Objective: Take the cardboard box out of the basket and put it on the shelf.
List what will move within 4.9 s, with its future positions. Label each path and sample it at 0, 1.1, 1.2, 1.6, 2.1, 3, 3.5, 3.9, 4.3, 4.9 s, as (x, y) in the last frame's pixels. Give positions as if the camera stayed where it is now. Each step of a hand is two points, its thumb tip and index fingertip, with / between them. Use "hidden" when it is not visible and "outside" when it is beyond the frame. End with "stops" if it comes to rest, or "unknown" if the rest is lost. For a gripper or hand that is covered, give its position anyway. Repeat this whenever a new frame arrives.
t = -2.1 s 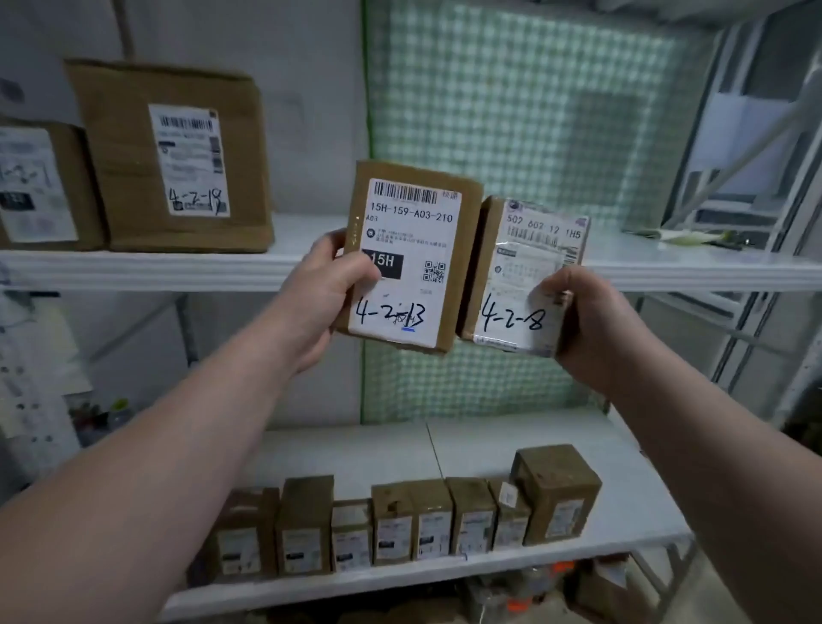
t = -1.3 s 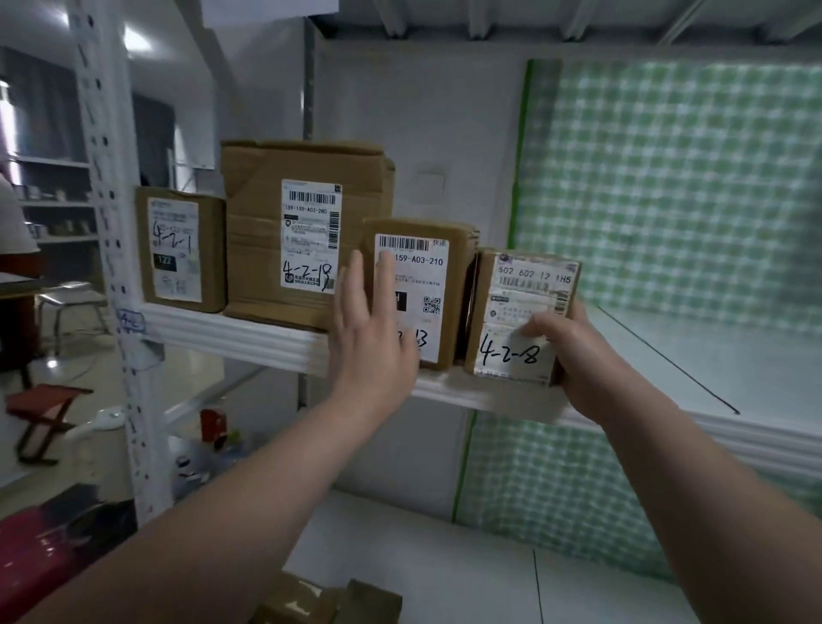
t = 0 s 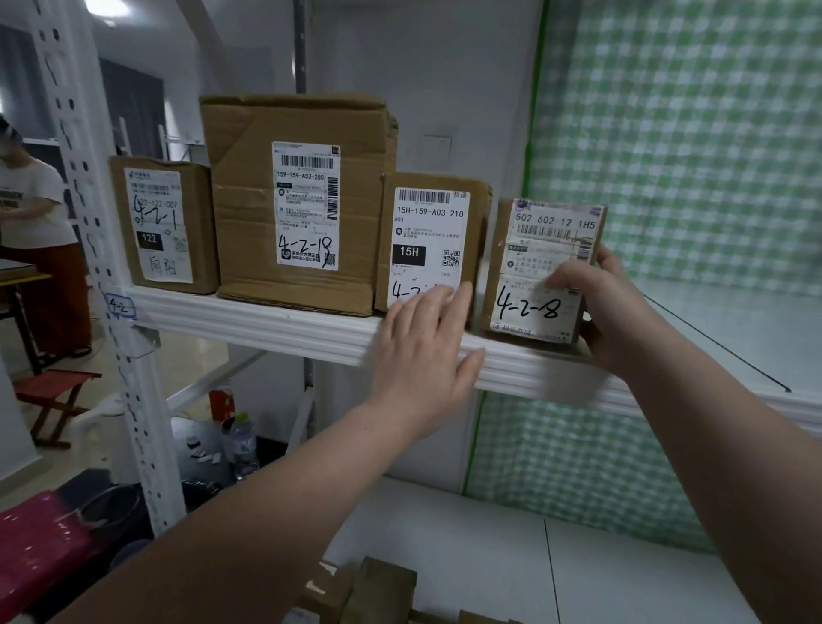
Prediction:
small white-labelled box marked 4-2-8: (542, 273) (533, 278) (531, 277) (530, 276) (524, 281) stops
left hand: (479, 343)/(461, 285) (534, 416)/(549, 338) (530, 416)/(547, 337) (528, 407)/(536, 345) (454, 417)/(464, 408) outside unknown
right hand: (545, 286)/(568, 244) (580, 245)/(560, 244) (570, 245)/(553, 243) (561, 250)/(541, 252) (567, 327)/(559, 322) outside unknown

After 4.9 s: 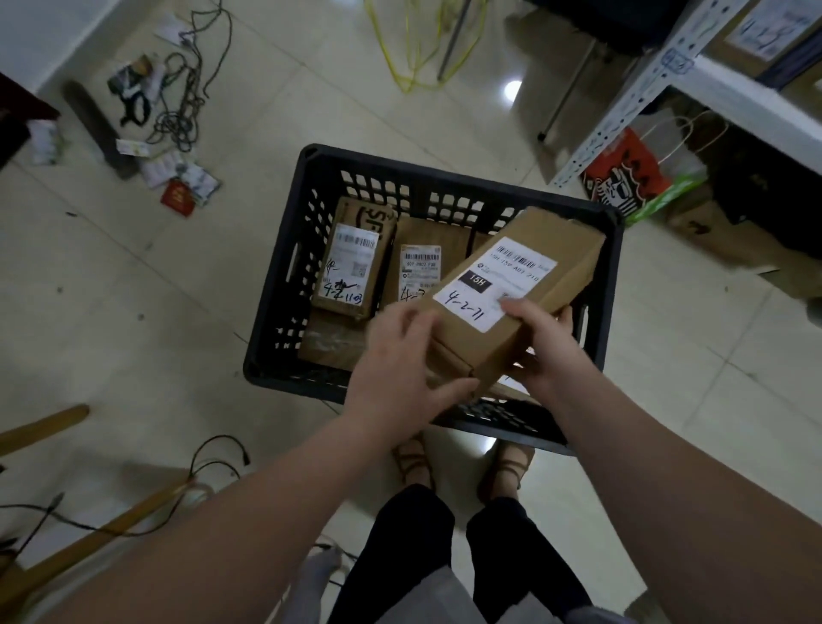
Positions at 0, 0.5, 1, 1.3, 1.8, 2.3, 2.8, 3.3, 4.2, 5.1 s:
tall brown box marked 4-2-71: (510, 289) (531, 305) outside hidden hidden hidden hidden hidden hidden hidden
left hand: (472, 380)/(441, 310) (504, 328)/(498, 322) outside unknown
right hand: (498, 306)/(532, 294) (548, 339)/(517, 304) outside unknown

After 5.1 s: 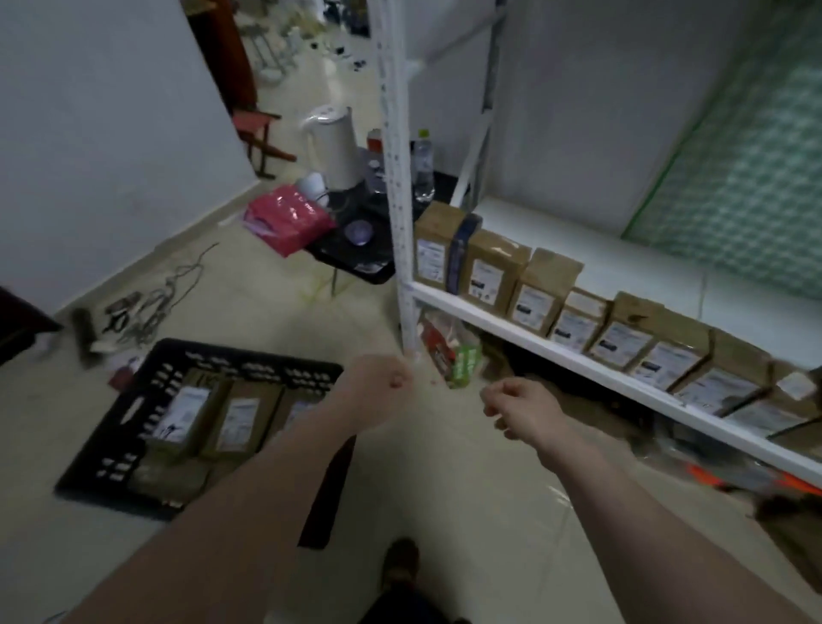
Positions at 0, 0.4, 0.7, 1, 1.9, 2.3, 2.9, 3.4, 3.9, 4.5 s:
small taped box marked 4-3-21: hidden (281, 471) (281, 471) (281, 471) (253, 436) (240, 400) (259, 416) (443, 434) outside outside
left hand: (412, 384)/(411, 393) (216, 456)/(224, 447) (147, 473)/(157, 462) (193, 482)/(200, 473) (218, 434)/(224, 437) (191, 403)/(201, 399) (209, 413)/(231, 396) (393, 448)/(402, 388) outside outside
right hand: (486, 396)/(485, 407) (325, 431)/(321, 438) (252, 458)/(257, 463) (251, 480)/(268, 487) (257, 435)/(267, 445) (246, 405)/(260, 414) (279, 419)/(278, 424) (447, 465)/(462, 439) outside outside

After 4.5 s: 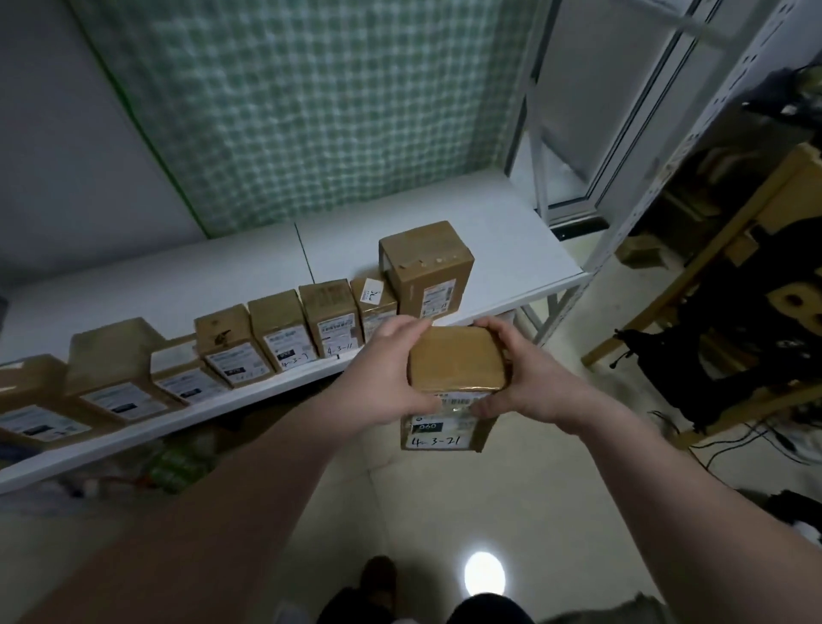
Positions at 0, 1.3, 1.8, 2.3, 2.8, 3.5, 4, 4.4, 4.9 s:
small taped box marked 4-3-21: (453, 385) (496, 278) (490, 274) (484, 268) (485, 271) (485, 271) hidden hidden hidden
left hand: (449, 402)/(433, 311) (484, 348)/(482, 331) (483, 335)/(489, 311) (478, 331)/(482, 309) (467, 368)/(465, 359) (382, 496)/(388, 506) outside outside outside
right hand: (472, 417)/(468, 326) (505, 292)/(505, 246) (497, 293)/(499, 263) (487, 289)/(488, 271) (498, 315)/(500, 298) (404, 455)/(399, 452) outside outside outside

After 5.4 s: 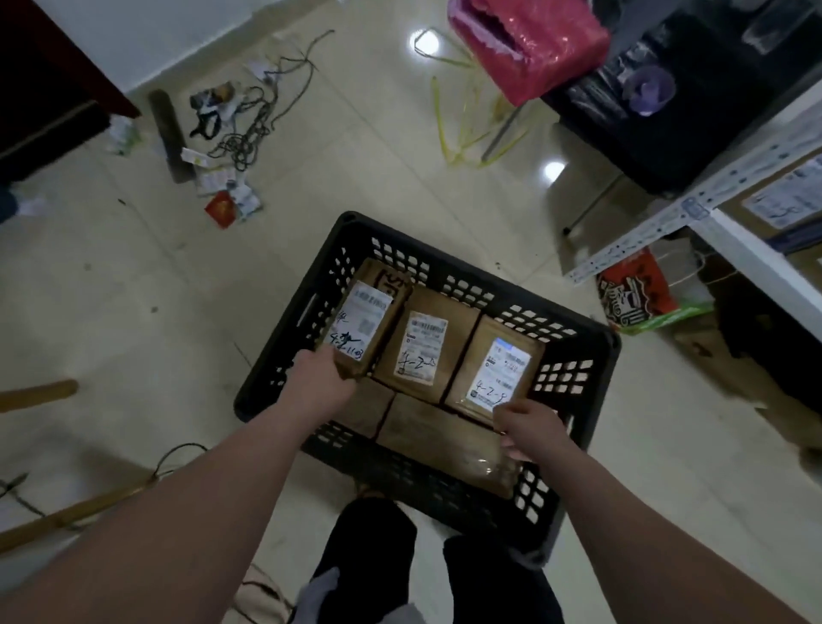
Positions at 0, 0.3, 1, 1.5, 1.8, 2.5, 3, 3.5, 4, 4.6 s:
SF Express cardboard box: (363, 316) (363, 316) (365, 302) (412, 326) (453, 353) (494, 332) (633, 288) outside outside hidden
left hand: (353, 377)/(339, 352) (358, 365)/(321, 322) (370, 352)/(322, 301) (418, 391)/(359, 322) (434, 414)/(424, 351) (448, 362)/(463, 331) (562, 344)/(596, 299) outside outside unknown
right hand: (494, 418)/(489, 416) (434, 406)/(433, 402) (423, 392)/(419, 390) (421, 347)/(435, 340) (474, 356)/(461, 353) (526, 360)/(502, 349) (709, 334)/(662, 302) outside outside unknown

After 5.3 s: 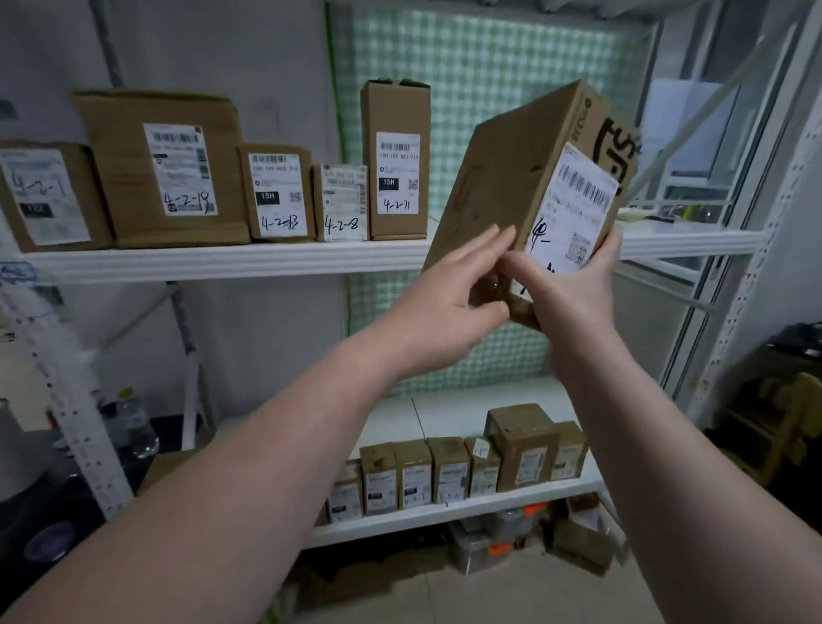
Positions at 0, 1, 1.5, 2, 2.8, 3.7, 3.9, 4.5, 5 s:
SF Express cardboard box: (533, 203) (471, 174) (467, 173) (462, 172) (460, 172) (457, 182) hidden hidden hidden
left hand: (504, 303)/(514, 221) (427, 269)/(428, 232) (430, 275)/(425, 234) (428, 277)/(425, 233) (427, 279)/(423, 235) (329, 372)/(330, 373) (215, 503)/(219, 515) outside outside
right hand: (491, 250)/(597, 212) (446, 215)/(495, 174) (433, 224)/(481, 178) (431, 220)/(478, 177) (422, 208)/(477, 160) (348, 332)/(355, 340) (251, 443)/(247, 451) outside outside

